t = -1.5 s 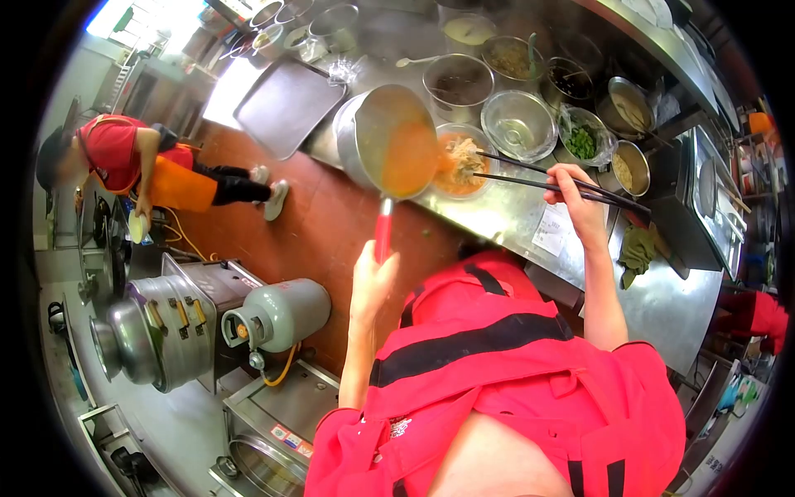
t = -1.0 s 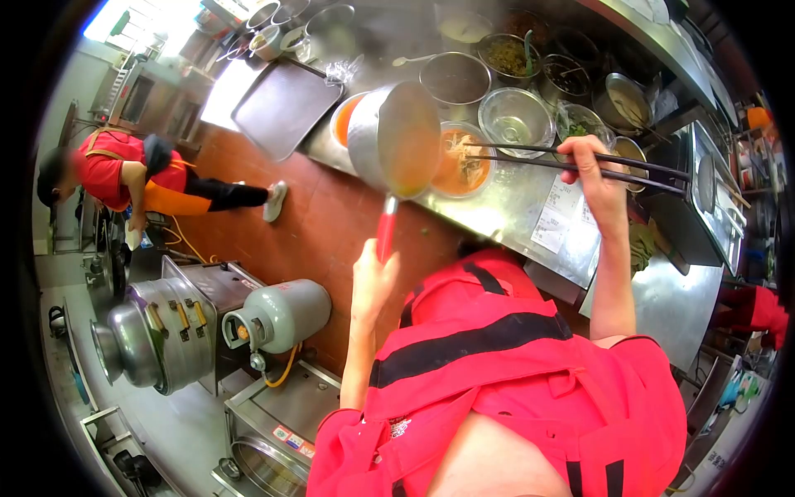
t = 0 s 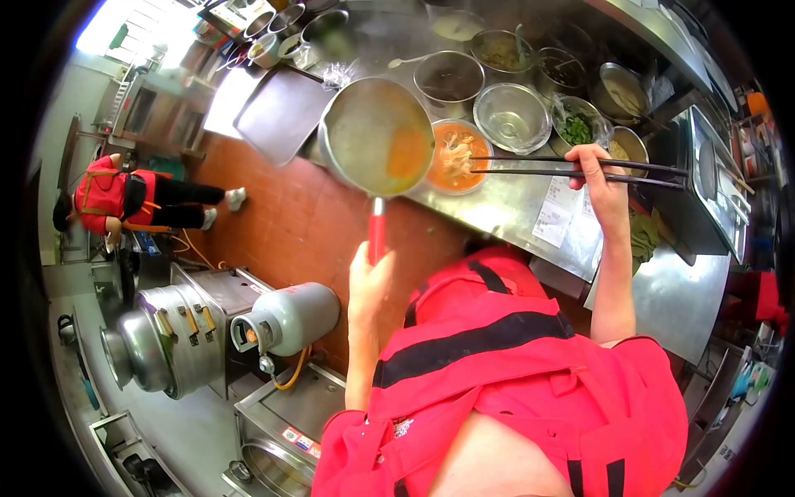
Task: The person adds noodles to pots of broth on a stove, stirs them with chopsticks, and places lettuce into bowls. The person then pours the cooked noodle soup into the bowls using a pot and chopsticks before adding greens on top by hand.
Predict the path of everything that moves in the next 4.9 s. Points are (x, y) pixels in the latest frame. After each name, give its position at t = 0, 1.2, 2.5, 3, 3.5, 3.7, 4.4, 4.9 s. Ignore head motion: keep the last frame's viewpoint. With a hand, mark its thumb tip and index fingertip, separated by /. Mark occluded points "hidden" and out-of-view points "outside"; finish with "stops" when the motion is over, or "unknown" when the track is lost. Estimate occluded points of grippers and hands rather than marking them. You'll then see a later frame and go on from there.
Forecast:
steel saucepan with red handle: (376, 138) (376, 144) (409, 129) (356, 142) (304, 141) (282, 127) (295, 94) (391, 97)
pair of long black chopsticks: (578, 168) (555, 179) (575, 164) (534, 145) (490, 136) (488, 147) (495, 125) (524, 117)
left hand: (391, 253)/(388, 253) (395, 259)/(390, 258) (397, 244)/(386, 234) (383, 249)/(380, 251) (343, 242)/(336, 243) (314, 222)/(309, 222) (308, 199)/(304, 198) (366, 219)/(357, 211)
right hand: (583, 152)/(571, 156) (549, 173)/(541, 176) (618, 165)/(598, 160) (611, 160)/(588, 153) (571, 163)/(548, 151) (561, 171)/(537, 160) (561, 145)/(540, 136) (592, 145)/(572, 133)

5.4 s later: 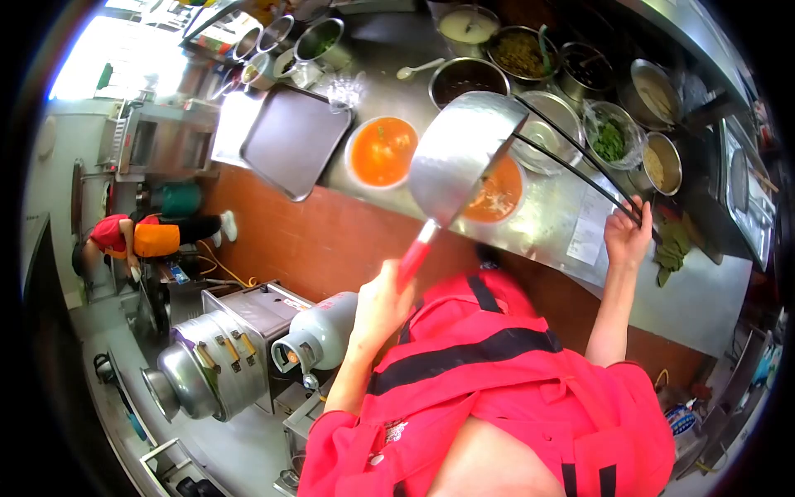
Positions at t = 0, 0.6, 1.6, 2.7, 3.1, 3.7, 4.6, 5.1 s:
steel saucepan with red handle: (462, 154) (340, 88) (378, 48) stops
pair of long black chopsticks: (586, 168) (544, 177) (422, 88) (413, 88) stops
plastic bowl of orange noodle soup: (383, 152) (383, 152) (383, 152) (376, 152) (362, 153) (280, 133) (263, 113) (266, 112)
left hand: (413, 281)/(402, 268) (301, 179)/(308, 185) (352, 105)/(351, 102) (348, 173)/(349, 169) (333, 173)/(334, 168) (256, 157)/(257, 153) (245, 129)/(246, 127) (245, 127)/(247, 125)
right hand: (648, 204)/(636, 199) (570, 240)/(560, 219) (417, 66)/(410, 61) (400, 125)/(406, 126) (388, 127)/(394, 125) (296, 100)/(301, 99) (275, 92)/(278, 92) (279, 90)/(282, 90)

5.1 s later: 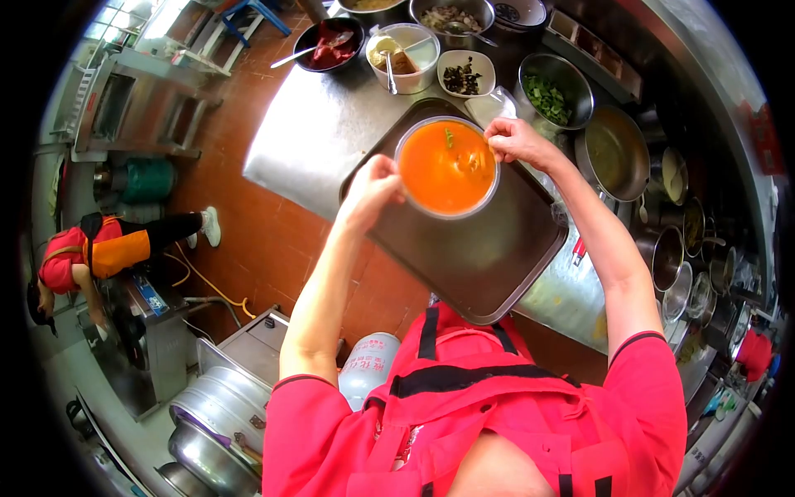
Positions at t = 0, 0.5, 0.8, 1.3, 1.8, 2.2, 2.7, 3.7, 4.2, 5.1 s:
plastic bowl of orange noodle soup with lettuce: (649, 339) (649, 339) (649, 339) (650, 338) (631, 346) (568, 334) (500, 275) (497, 262) stops
left hand: (401, 180)/(399, 174) (466, 273)/(463, 274) (592, 340)/(590, 336) (636, 319)/(635, 313) (605, 337)/(606, 328) (529, 340)/(528, 330) (456, 287)/(454, 277) (449, 307)/(443, 298) unknown
right hand: (491, 142)/(487, 140) (634, 323)/(634, 311) (646, 376)/(644, 370) (652, 349)/(653, 339) (645, 351)/(647, 339) (600, 327)/(599, 311) (544, 267)/(540, 254) (706, 200)/(704, 194) unknown

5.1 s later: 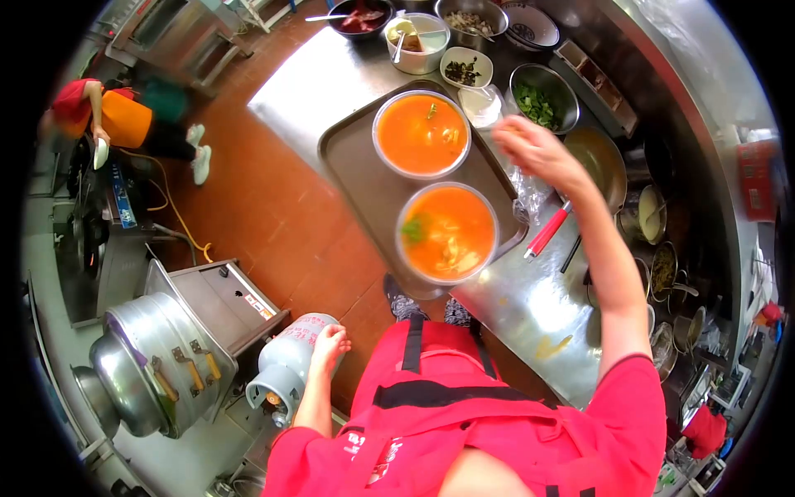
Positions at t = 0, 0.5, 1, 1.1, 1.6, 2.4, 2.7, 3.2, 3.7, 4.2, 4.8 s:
left hand: (344, 331)/(344, 330) (326, 352)/(326, 351) (339, 331)/(340, 330) (337, 331)/(338, 330) (348, 332)/(348, 331) (432, 349)/(430, 348) (433, 340)/(432, 341) (441, 338)/(442, 336) (434, 342)/(435, 340) (440, 343)/(441, 342) (438, 338)/(435, 339)
right hand: (504, 136)/(503, 138) (436, 107)/(439, 112) (443, 238)/(447, 224) (445, 238)/(446, 225) (525, 222)/(516, 214) (714, 273)/(715, 263) (667, 354)/(667, 352) (655, 350)/(655, 344) (654, 351)/(656, 341) (663, 357)/(666, 351) (672, 362)/(676, 350)

